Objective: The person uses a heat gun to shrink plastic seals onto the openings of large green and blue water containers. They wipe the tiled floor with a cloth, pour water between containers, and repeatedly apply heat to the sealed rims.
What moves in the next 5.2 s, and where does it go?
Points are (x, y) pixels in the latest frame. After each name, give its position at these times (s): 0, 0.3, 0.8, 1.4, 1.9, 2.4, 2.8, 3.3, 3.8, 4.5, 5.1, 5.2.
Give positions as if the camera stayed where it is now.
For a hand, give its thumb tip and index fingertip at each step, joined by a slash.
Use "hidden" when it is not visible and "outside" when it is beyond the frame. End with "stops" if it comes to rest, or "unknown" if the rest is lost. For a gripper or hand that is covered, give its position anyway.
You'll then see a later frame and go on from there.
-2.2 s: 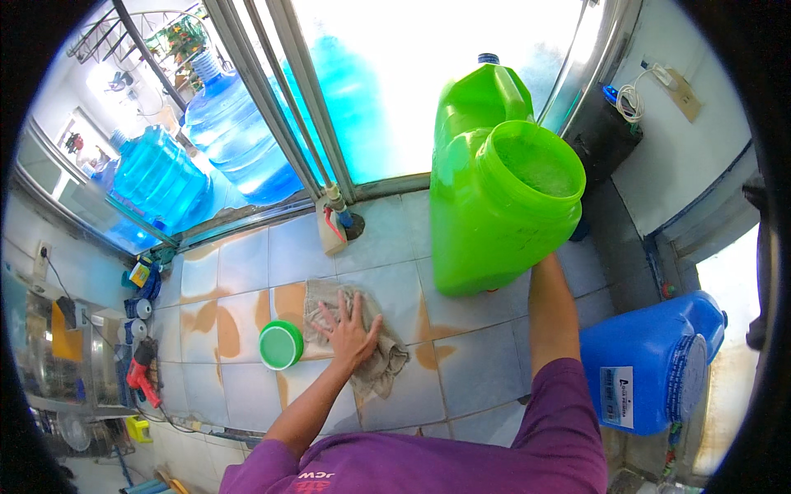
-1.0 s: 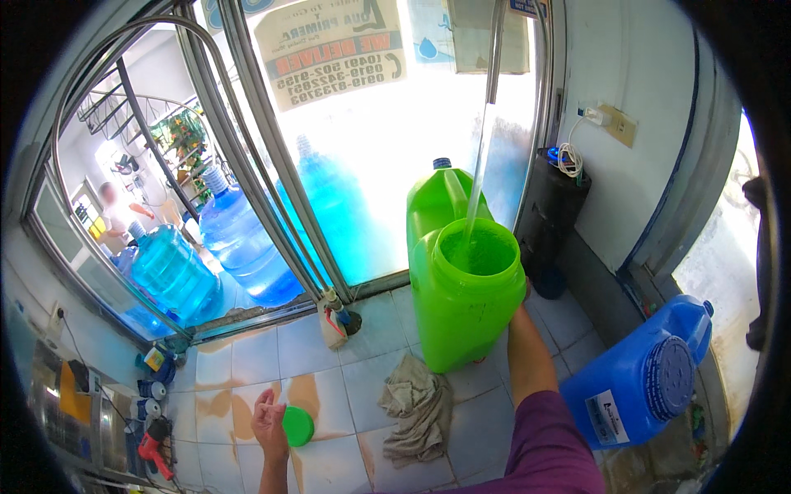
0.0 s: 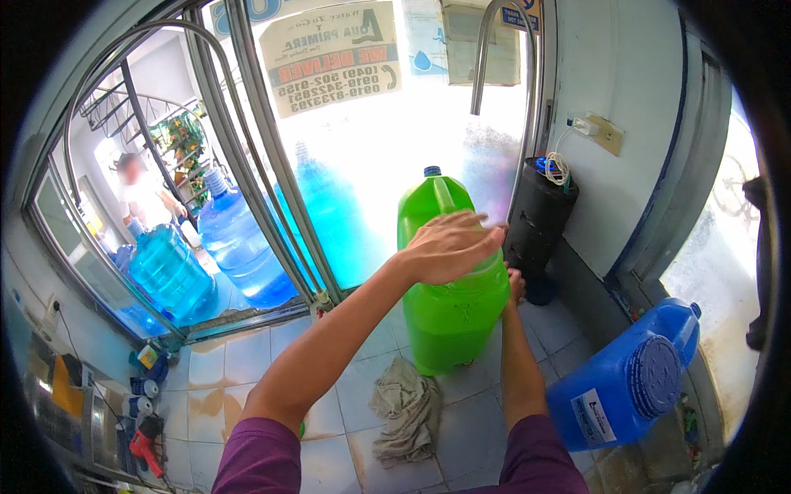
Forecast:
large green water container: (450, 290) (450, 290) (450, 290) (450, 290) (450, 290) (450, 290) (450, 290) (473, 272) (454, 298) (448, 407) (368, 402) (340, 396)
green screw lid: (302, 429) (302, 429) (405, 270) (470, 246) (467, 257) (456, 239) (463, 251) (496, 245) (504, 353) (538, 396) (313, 375) (262, 352)
white pack of plastic seals: hidden hidden hidden hidden hidden (223, 350) (223, 350) (238, 346) (212, 361) stops
left hand: (491, 241)/(499, 216) (332, 387)/(298, 361) (420, 308)/(409, 232) (495, 285)/(476, 241) (476, 217)/(468, 220) (498, 223)/(471, 206) (334, 333)/(315, 318) (256, 364)/(240, 330) (232, 361)/(206, 341) (320, 413)/(390, 421) (289, 418)/(318, 406) (276, 417)/(299, 404)
right hand: (503, 261)/(508, 274) (585, 218)/(565, 211) (540, 184)/(510, 178) (476, 193)/(450, 200) (460, 275)/(459, 192) (459, 276)/(462, 203) (471, 229)/(498, 191) (460, 199)/(473, 202) (483, 239)/(487, 217) (497, 448)/(514, 438) (254, 435)/(251, 431) (226, 410)/(224, 402)

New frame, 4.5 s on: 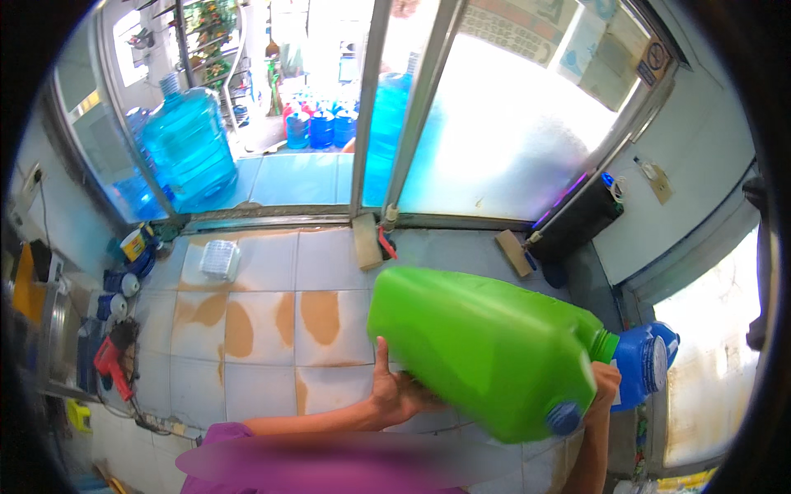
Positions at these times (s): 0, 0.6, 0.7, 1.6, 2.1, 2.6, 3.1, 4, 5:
large green water container: (488, 352) (433, 333) (405, 323) (257, 246) (241, 245) stops
green screw lid: (604, 350) (511, 295) (454, 262) (173, 251) (177, 229) stops
gray-beige cloth: (436, 354) (436, 354) (436, 354) (436, 354) (436, 354) (401, 359) (454, 314) outside outside
white pack of plastic seals: (219, 259) (219, 259) (219, 259) (220, 263) (156, 319) stops
left hand: (380, 339)/(436, 356) (323, 340)/(364, 330) (303, 336)/(339, 325) (242, 282)/(225, 255) (173, 332)/(150, 316) (234, 398)/(207, 378) (273, 402)/(256, 370) outside outside
right hand: (563, 389)/(575, 382) (366, 366)/(368, 360) (321, 331)/(321, 319) (243, 143)/(244, 157) (336, 162)/(356, 189) (373, 361)/(368, 339) (426, 297)/(446, 283) outside outside

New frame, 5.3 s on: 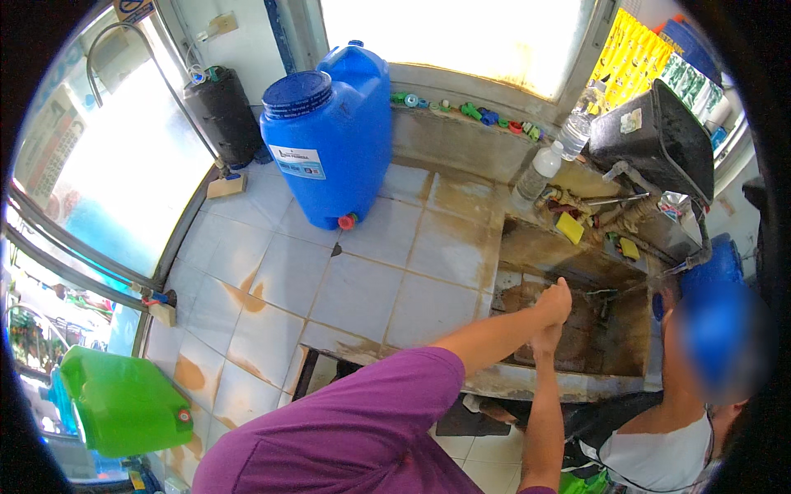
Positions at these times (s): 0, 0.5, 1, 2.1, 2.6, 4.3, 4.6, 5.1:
gray-beige cloth: (526, 310) (500, 278) (310, 303) (220, 236) (245, 246) (366, 202) (299, 284) (241, 244)
blue water container with white label: (330, 138) (330, 138) (330, 138) (330, 138) (330, 138) (131, 326) (133, 354) (136, 354)
left hand: (559, 298)/(556, 292) (502, 242)/(491, 253) (276, 335)/(281, 332) (197, 297)/(176, 274) (300, 38)/(293, 33) (65, 330)/(49, 318) (65, 382)/(52, 366) (87, 385)/(61, 366)
right hand: (538, 309)/(548, 298) (504, 289)/(502, 296) (330, 276)/(335, 260) (212, 242)/(209, 227) (231, 254)/(231, 240) (349, 204)/(357, 188) (278, 307)/(271, 286) (229, 252)/(227, 238)

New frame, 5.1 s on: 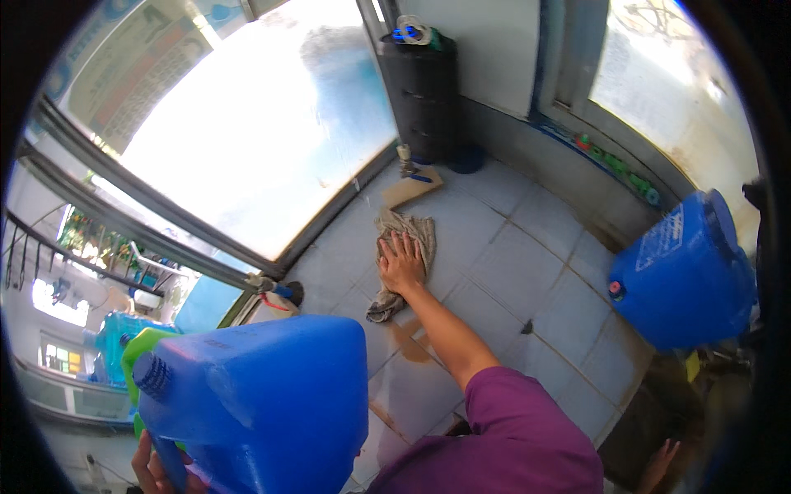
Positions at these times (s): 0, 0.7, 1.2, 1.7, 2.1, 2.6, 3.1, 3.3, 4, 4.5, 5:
gray-beige cloth: (404, 259) (600, 396) (597, 407) (622, 406) (634, 422) (624, 427) (633, 423) (644, 410) (513, 347) (477, 347) (343, 321)
blue water container with white label: (257, 405) (301, 371) (335, 408) (340, 410) (340, 410) (340, 410) (340, 410) (340, 410) (340, 410) (278, 394) (249, 449)
left hand: (191, 466)/(138, 421) (212, 400)/(188, 337) outside (607, 422)/(616, 390) (634, 422)/(648, 398) (615, 427)/(641, 443) (623, 423)/(633, 415) (632, 418)/(644, 404) (467, 393)/(480, 371) (237, 390)/(240, 361) (219, 481)/(212, 452)
right hand: (383, 259)/(384, 240) (613, 381)/(631, 381) (635, 397)/(636, 400) (640, 411)/(639, 397) (642, 428)/(639, 410) (609, 429)/(619, 416) (627, 421)/(640, 418) (634, 410)/(651, 407) (557, 328)/(553, 310) (510, 345)/(461, 292) (352, 270)/(347, 219)

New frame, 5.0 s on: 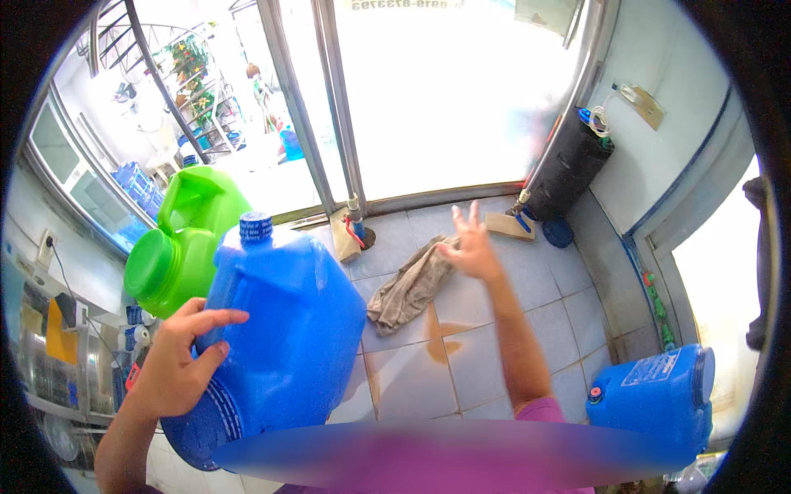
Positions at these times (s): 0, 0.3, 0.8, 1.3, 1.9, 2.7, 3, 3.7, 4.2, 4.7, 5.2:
gray-beige cloth: (410, 287) (391, 281) (430, 263) (553, 343) (429, 252) (491, 284) stops
blue water container with white label: (278, 340) (280, 329) (284, 330) (276, 331) (281, 329) (281, 323) (283, 326) (287, 318) (279, 332) stops
tan rectangular sponge: (509, 226) (509, 226) (509, 226) (509, 226) (509, 226) (509, 226) (509, 227) (554, 260) (550, 409) (600, 493) outside
left hand: (222, 354)/(239, 319) (226, 350)/(238, 325) (229, 332)/(246, 312) (230, 318)/(248, 302) (232, 333)/(228, 328) (228, 339)/(229, 333) (230, 343)/(229, 338) (330, 471)/(341, 445) (514, 388)/(541, 365) (576, 491)/(599, 477) (588, 493)/(596, 490)
right hand: (441, 253)/(462, 212) (371, 260)/(389, 245) (442, 243)/(457, 231) (563, 326)/(580, 326) (424, 234)/(434, 219) (517, 254)/(544, 230) (518, 252)/(535, 224) (551, 280)/(568, 264) (532, 418)/(557, 396) (597, 490)/(597, 489) outside

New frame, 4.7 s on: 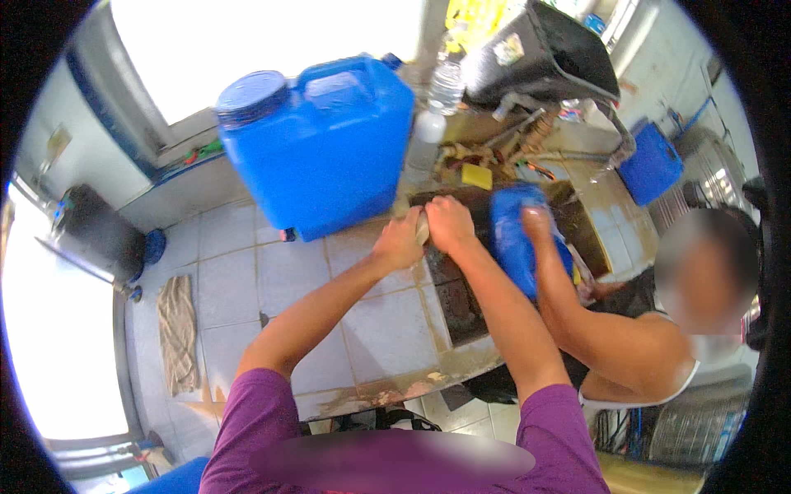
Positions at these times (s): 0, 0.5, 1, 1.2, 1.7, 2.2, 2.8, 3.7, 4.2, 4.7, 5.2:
gray-beige cloth: (178, 333) (178, 333) (178, 333) (178, 333) (178, 333) (178, 333) (201, 374) (156, 342) (183, 402) hidden hidden
blue water container with white label: (173, 479) (173, 479) (173, 479) (173, 479) (173, 479) (173, 479) (173, 479) outside outside (186, 487) (206, 470)
tan rectangular sponge: (423, 227) (450, 213) (430, 215) (343, 249) (136, 315) (138, 299) (137, 306) (137, 306) (137, 306) (137, 306) hidden
left hand: (425, 247)/(416, 214) (443, 222)/(443, 210) (427, 227)/(424, 221) (356, 259)/(346, 241) (285, 452)/(278, 451) outside unknown
right hand: (432, 219)/(433, 217) (454, 230)/(462, 218) (437, 223)/(443, 214) (362, 256)/(360, 231) (159, 320)/(152, 307) (157, 307)/(152, 298) (202, 388)/(193, 365) (152, 347)/(144, 333) (145, 396)/(136, 379) unknown

